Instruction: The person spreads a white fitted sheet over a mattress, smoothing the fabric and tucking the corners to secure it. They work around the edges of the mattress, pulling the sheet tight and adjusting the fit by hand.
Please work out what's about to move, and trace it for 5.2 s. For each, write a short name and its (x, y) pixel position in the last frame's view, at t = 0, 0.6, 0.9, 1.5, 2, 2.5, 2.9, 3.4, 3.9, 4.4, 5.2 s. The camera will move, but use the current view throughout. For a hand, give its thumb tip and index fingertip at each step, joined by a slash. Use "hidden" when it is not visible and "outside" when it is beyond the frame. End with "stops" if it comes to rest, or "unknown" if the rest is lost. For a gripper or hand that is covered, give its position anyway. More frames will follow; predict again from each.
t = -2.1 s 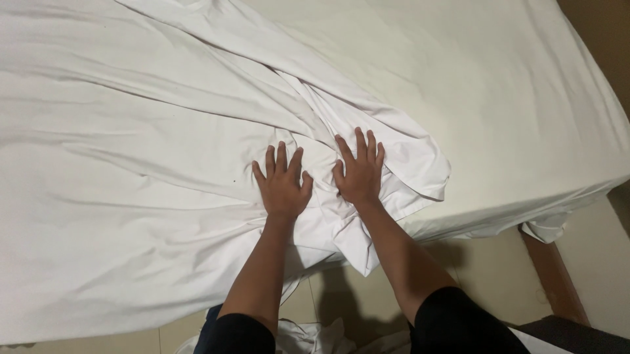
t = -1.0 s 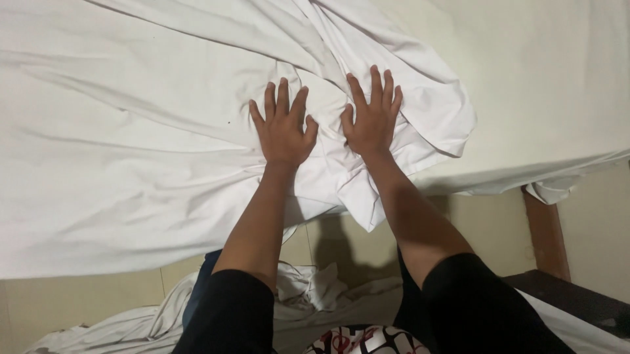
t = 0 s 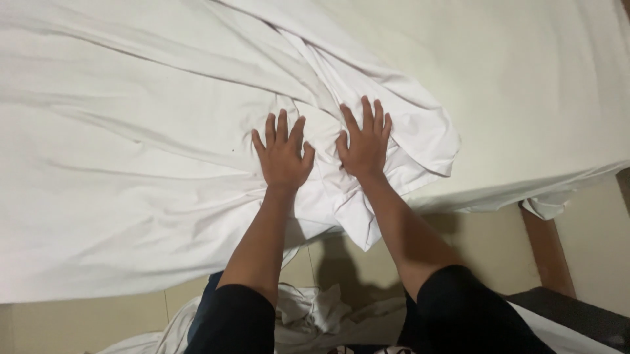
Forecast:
white bed sheet: (202, 138) (200, 132) (202, 131) (213, 125) (227, 118) (253, 114) (222, 126) (190, 133) (182, 141) (184, 146) (186, 144)
left hand: (307, 144)/(302, 118) (309, 145)/(304, 123) (307, 146)/(302, 125) (321, 134)/(318, 116) (375, 135)/(369, 108) (411, 148)/(408, 122) (355, 144)/(354, 119) (294, 178)/(284, 151) (289, 181)/(282, 153) stops
right hand: (343, 135)/(343, 105) (353, 121)/(361, 125) (356, 121)/(358, 114) (370, 120)/(383, 120) (432, 93)/(439, 95) (496, 110)/(502, 113) (389, 123)/(404, 90) (325, 167)/(328, 135) stops

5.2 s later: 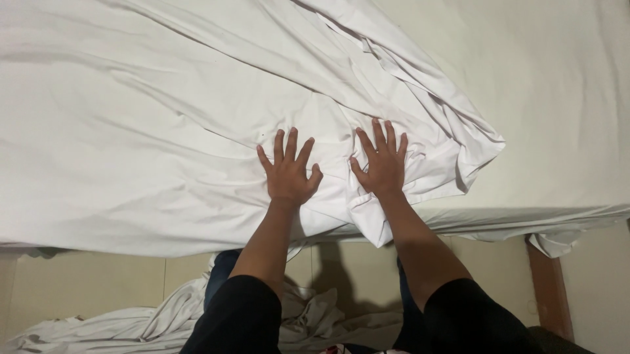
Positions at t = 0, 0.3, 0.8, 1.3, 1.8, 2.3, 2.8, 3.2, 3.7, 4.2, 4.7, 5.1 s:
left hand: (315, 168)/(311, 140) (314, 166)/(310, 138) (314, 164)/(310, 137) (315, 163)/(311, 136) (315, 163)/(311, 136) (310, 157)/(306, 151) (309, 156)/(305, 153) (307, 157)/(305, 152) stops
right hand: (351, 159)/(358, 129) (350, 157)/(357, 127) (350, 156)/(357, 125) (352, 155)/(358, 124) (352, 154)/(359, 124) (367, 149)/(369, 138) (368, 149)/(370, 140) stops

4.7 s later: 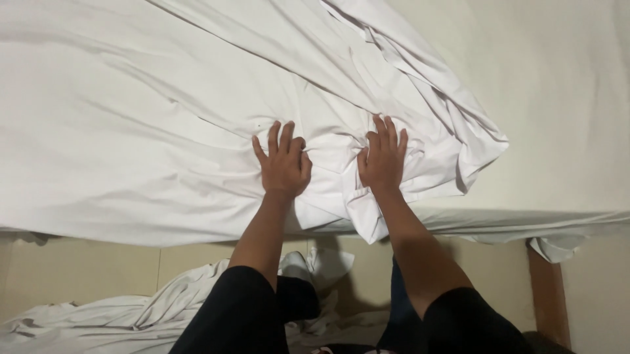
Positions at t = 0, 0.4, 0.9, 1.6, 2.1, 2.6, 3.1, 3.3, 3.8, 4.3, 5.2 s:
white bed sheet: (226, 116) (227, 110) (228, 110) (227, 112) (228, 114) (228, 116) (230, 115) (230, 114) (230, 109) (235, 104) (212, 84)
left hand: (304, 155)/(302, 148) (306, 157)/(303, 149) (305, 156)/(303, 148) (306, 157)/(303, 151) (306, 159)/(303, 152) (305, 158)/(303, 152) (307, 159)/(304, 151) (306, 158)/(302, 151) (302, 152)/(299, 145) (303, 150)/(300, 143) (294, 149)/(289, 136)

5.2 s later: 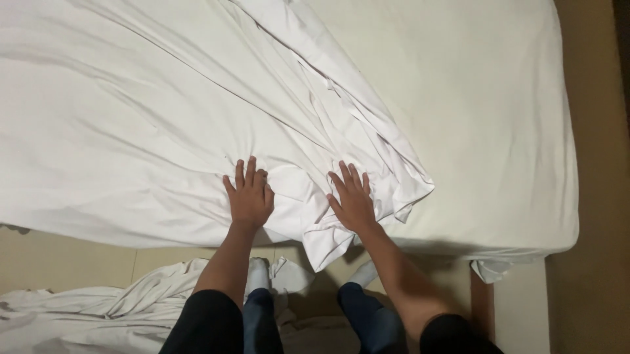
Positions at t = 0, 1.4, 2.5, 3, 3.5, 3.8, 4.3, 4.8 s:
white bed sheet: (197, 128) (220, 146) (222, 149) (217, 152) (219, 153) (220, 150) (221, 145) (225, 139)
left hand: (266, 188)/(263, 175) (297, 203)/(283, 173) (296, 204)/(283, 175) (295, 204)/(282, 174) (296, 203)/(283, 173) (295, 203)/(282, 173) (296, 201)/(283, 170) (296, 193)/(288, 170)
right hand: (330, 195)/(331, 173) (332, 201)/(334, 173) (332, 201)/(334, 174) (330, 200)/(332, 172) (331, 199)/(332, 172) (331, 199)/(332, 172) (332, 196)/(334, 169) (342, 184)/(347, 175)

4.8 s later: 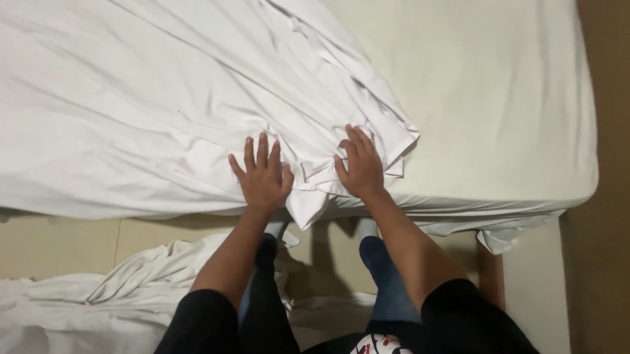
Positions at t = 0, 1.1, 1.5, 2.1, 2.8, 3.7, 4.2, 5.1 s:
white bed sheet: (199, 110) (201, 93) (224, 88) (252, 91) (267, 106) (230, 110) (216, 111) (224, 112)
left hand: (286, 170)/(276, 144) (330, 135)/(328, 126) (368, 119)/(372, 111) (391, 129)/(399, 108) (422, 143)/(430, 142) (335, 149)/(329, 115) (319, 158)/(305, 123) (321, 161)/(310, 124)
right hand: (337, 157)/(342, 146) (396, 121)/(405, 108) (422, 108)/(429, 103) (434, 109)/(447, 99) (460, 153)/(468, 153) (358, 157)/(372, 119) (340, 163)/(353, 126) (344, 163)/(357, 127)

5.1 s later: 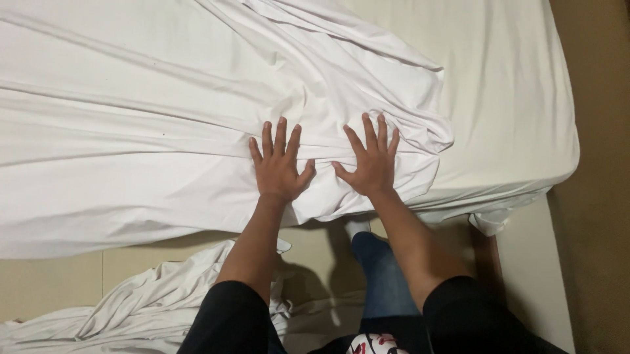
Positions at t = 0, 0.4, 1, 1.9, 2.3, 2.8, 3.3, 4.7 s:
white bed sheet: (209, 120) (206, 113) (193, 99) (194, 102) stops

